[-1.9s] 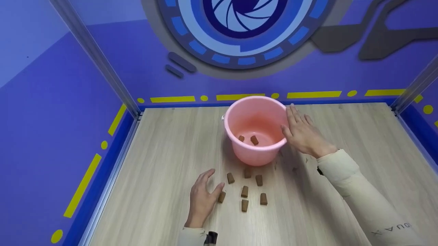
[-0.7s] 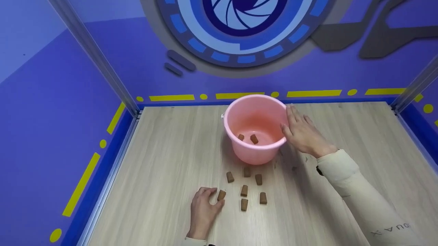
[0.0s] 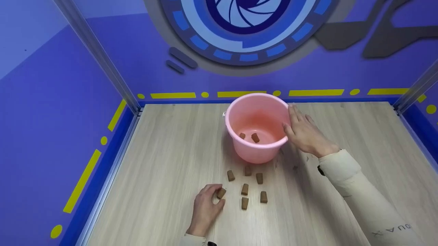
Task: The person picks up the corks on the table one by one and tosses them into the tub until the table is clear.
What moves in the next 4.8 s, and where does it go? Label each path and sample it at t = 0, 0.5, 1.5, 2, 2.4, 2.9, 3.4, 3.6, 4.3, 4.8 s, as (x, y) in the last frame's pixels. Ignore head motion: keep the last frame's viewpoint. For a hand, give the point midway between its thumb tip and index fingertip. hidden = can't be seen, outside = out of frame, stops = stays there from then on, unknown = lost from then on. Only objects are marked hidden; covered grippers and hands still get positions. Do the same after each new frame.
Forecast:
small brown cork: (221, 193) (222, 194) (224, 194) (223, 181) (226, 173) (230, 163) (237, 154) (240, 150) (246, 140) (249, 133)
left hand: (226, 195) (227, 196) (229, 195) (227, 183) (230, 174) (234, 165) (241, 155) (244, 151) (250, 141) (253, 135)

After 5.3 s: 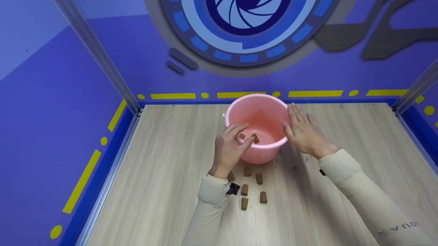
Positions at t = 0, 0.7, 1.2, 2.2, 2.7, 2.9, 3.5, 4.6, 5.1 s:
left hand: (253, 134) (249, 136) (239, 145) (235, 170) (237, 176) (236, 177) (232, 177) (233, 177) (233, 173)

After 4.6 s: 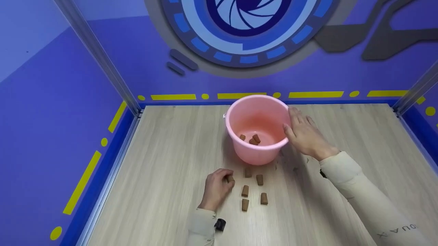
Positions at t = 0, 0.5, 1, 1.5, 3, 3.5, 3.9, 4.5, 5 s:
small brown cork: (230, 178) (229, 174) (229, 165) (229, 159) (245, 137) (248, 134) hidden hidden hidden
left hand: (234, 178) (234, 174) (234, 165) (234, 158) (250, 136) (252, 133) (253, 133) (250, 135) (243, 144)

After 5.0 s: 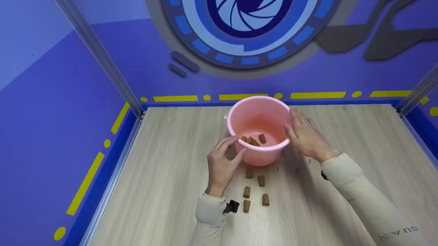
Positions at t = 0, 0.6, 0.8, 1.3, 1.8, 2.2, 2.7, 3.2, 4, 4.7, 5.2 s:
small brown cork: (247, 192) (247, 192) (247, 192) (247, 192) (246, 192) (245, 193) (245, 192) (243, 191) (244, 192) (240, 182) (238, 170)
left hand: (245, 145) (245, 163) (246, 172) (247, 187) (250, 194) (252, 194) (252, 192) (250, 191) (248, 193) (244, 182) (242, 171)

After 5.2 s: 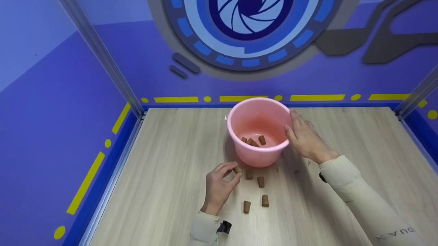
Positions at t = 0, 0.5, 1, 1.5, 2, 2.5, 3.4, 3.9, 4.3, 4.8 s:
small brown cork: (237, 171) (238, 159) (242, 148) (251, 138) (251, 134) hidden hidden hidden hidden hidden
left hand: (242, 171) (243, 161) (247, 149) (255, 139) (256, 134) (256, 134) (253, 144) (248, 156) (250, 168) (250, 186)

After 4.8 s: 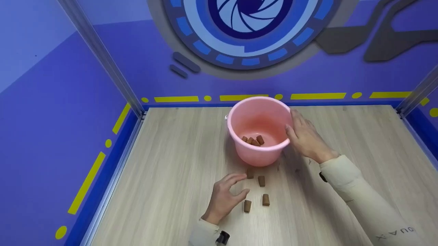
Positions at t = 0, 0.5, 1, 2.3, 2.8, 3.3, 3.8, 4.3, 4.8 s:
small brown cork: (247, 206) (247, 206) (248, 204) (248, 204) (247, 201) (246, 190) (246, 175) (246, 161) (249, 151)
left hand: (250, 186) (253, 198) (256, 205) (254, 207) (252, 202) (252, 190) (251, 176) (251, 162) (254, 151)

